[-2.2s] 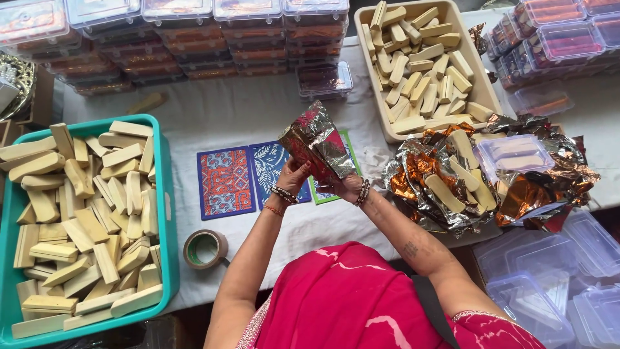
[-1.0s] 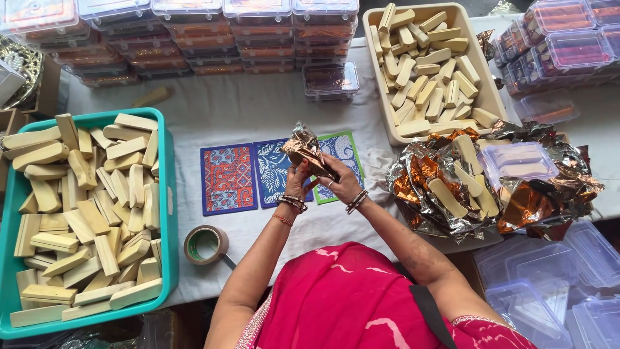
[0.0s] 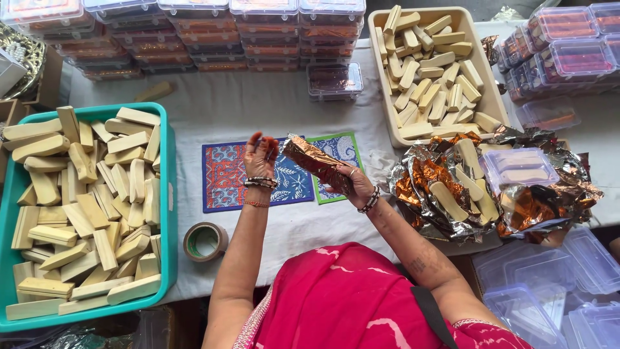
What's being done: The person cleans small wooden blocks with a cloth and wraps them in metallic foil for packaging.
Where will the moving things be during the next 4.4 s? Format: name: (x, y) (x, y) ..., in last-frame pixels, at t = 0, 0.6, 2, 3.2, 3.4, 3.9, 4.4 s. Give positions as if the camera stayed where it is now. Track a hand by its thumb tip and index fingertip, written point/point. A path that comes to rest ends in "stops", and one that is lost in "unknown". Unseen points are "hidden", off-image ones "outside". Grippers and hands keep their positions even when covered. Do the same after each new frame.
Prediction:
copper foil-wrapped bundle: (316, 162) (302, 171) (372, 122) (379, 120) (379, 130) stops
left hand: (267, 141)/(262, 135) (306, 170)/(305, 164) (276, 178)/(275, 173) stops
right hand: (339, 166)/(325, 160) (328, 174)/(319, 168) (374, 135)/(389, 127) (372, 136)/(379, 122) (410, 124)/(406, 110) (423, 133)/(415, 117) (417, 133)/(421, 116)

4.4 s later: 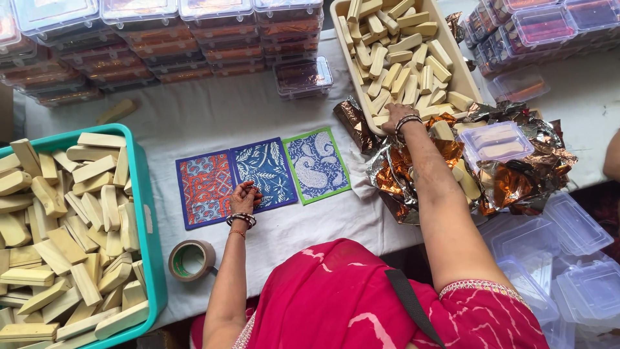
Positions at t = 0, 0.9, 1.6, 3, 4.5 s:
small pale wooden block: hidden (324, 142) (285, 169) stops
small pale wooden block: hidden (314, 153) (296, 190) (282, 203) hidden
small white cloth: (360, 176) (360, 176) (360, 176) (268, 189) (297, 208)
left hand: (255, 187)/(253, 182) (253, 190)/(252, 185) (292, 195)/(286, 180) (275, 206)/(281, 192) (292, 199)/(302, 200)
right hand: (386, 127)/(388, 109) (320, 154)/(328, 144) (341, 189)/(346, 173) (287, 183)/(287, 183) (310, 255)/(308, 254)

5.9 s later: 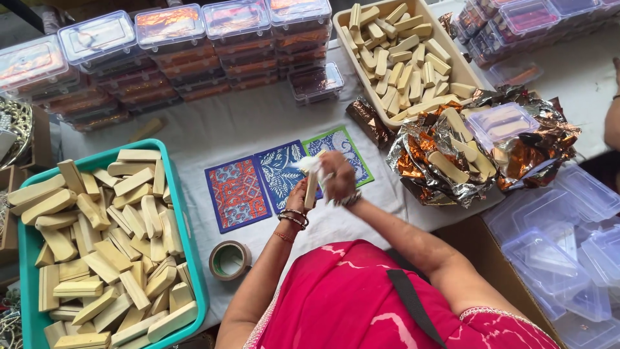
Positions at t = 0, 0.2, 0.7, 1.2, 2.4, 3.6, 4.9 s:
small pale wooden block: (313, 161) (313, 161) (313, 161) (313, 161) (313, 161) hidden (316, 190)
small pale wooden block: (311, 189) (314, 188) (321, 186) hidden (302, 190) (290, 192) (290, 192)
small white cloth: (310, 166) (296, 188) (333, 168) (321, 193) (343, 177) (310, 167) (333, 163)
left hand: (303, 180)/(311, 177) (313, 182)/(320, 184) (321, 191)/(319, 185) (320, 190)/(328, 199) (307, 190)/(302, 188) (307, 180)/(322, 181) (312, 181)/(320, 182)
right hand: (325, 161)/(322, 162) (303, 190)/(301, 188) (345, 148)/(340, 154) (321, 181)/(321, 184) (339, 176)/(344, 167) (313, 189)/(315, 176) (339, 162)/(340, 162)

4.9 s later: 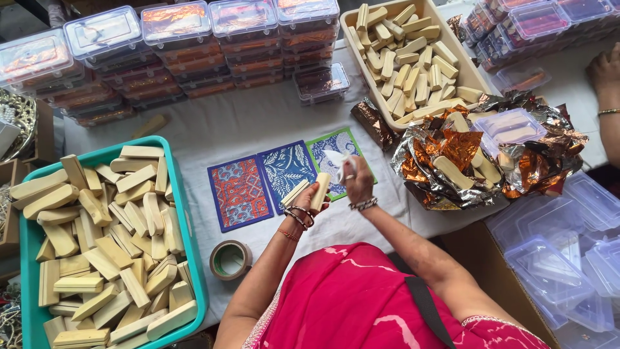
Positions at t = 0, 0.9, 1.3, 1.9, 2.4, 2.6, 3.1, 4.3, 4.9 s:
small pale wooden block: (320, 191) (317, 185) (316, 182) (317, 161) (318, 163) (319, 164) (317, 168) hidden (282, 179)
small white cloth: (338, 164) (310, 175) (338, 155) (335, 135) (310, 148) (329, 128) (311, 154) (301, 156) (331, 167)
left hand: (316, 182)/(324, 183) (314, 178)/(324, 177) (309, 170)/(317, 168) (319, 163)/(321, 159) (323, 166)/(322, 162) (313, 157)/(320, 159) (321, 165)/(324, 168) (306, 167)/(314, 169) (295, 184)/(278, 170)
right hand: (344, 163)/(345, 163) (314, 187)/(313, 179) (342, 150)/(341, 151) (335, 130)/(333, 134) (314, 142)/(313, 141) (333, 121)/(331, 127) (310, 153)/(313, 147) (300, 173)/(297, 165) (326, 173)/(332, 162)

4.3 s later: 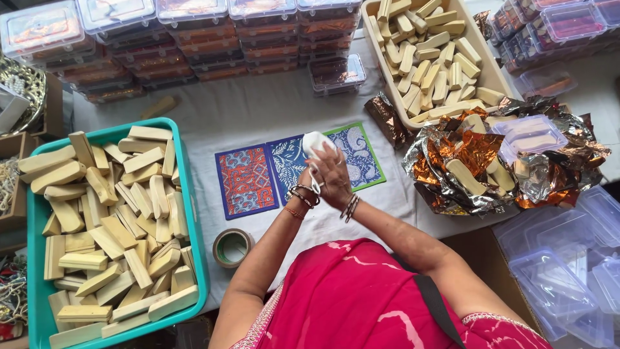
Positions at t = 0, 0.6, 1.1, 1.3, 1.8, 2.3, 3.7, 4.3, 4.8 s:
small pale wooden block: (306, 184) (306, 184) (314, 170) (318, 170) (328, 169) (330, 176) (326, 182) (284, 165) (302, 168)
small white cloth: (316, 148) (342, 160) (338, 160) (323, 159) (352, 146) (336, 147) (328, 151) (347, 165) (336, 162)
left hand: (318, 159)/(326, 162) (305, 176)/(289, 160) (315, 171)/(310, 174) (319, 162)/(326, 166) (324, 167)/(326, 169) (321, 165)/(330, 173) (320, 169)/(328, 179) (284, 178)/(273, 161) (296, 168)/(294, 164)
right hand: (314, 166)/(311, 157) (338, 167)/(345, 156) (336, 174)/(341, 161) (320, 173)/(325, 157) (353, 149)/(353, 148) (336, 154)/(337, 145) (330, 159)/(330, 149) (345, 181)/(345, 167) (341, 170)/(342, 161)

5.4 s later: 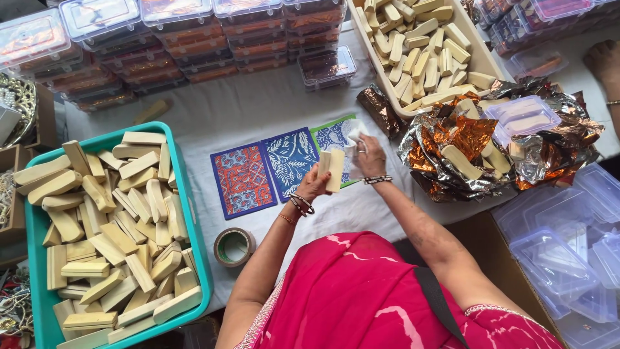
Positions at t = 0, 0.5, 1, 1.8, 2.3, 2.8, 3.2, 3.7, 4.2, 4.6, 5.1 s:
small pale wooden block: (324, 165) (293, 152) (303, 155) (306, 162) (301, 151) (311, 161) (316, 166) (322, 171) stops
small pale wooden block: (335, 170) (308, 154) (328, 149) (329, 148) (315, 161) (318, 168) (320, 173) stops
small white cloth: (356, 139) (389, 152) stops
crumpled copper foil sheet: (473, 137) (473, 137) (473, 137) (473, 137) (473, 137) (473, 137) (473, 137) (473, 137) (473, 137) (480, 125) (501, 128)
left hand: (329, 174)/(330, 165) (301, 158)/(300, 148) (308, 159)/(311, 150) (287, 150)/(298, 144) (305, 150)/(301, 137) (316, 171)/(309, 146) (320, 195)/(317, 154) (316, 184)/(313, 164) stops
right hand: (355, 145)/(358, 136) (358, 163)/(363, 146) (327, 160)/(330, 153) (326, 156)/(331, 146) (313, 169)/(320, 153) (324, 172)/(324, 154) (322, 190)/(318, 176) (330, 178)/(327, 162) (370, 161)/(371, 155) (476, 134)/(489, 127) (493, 127)/(503, 124)

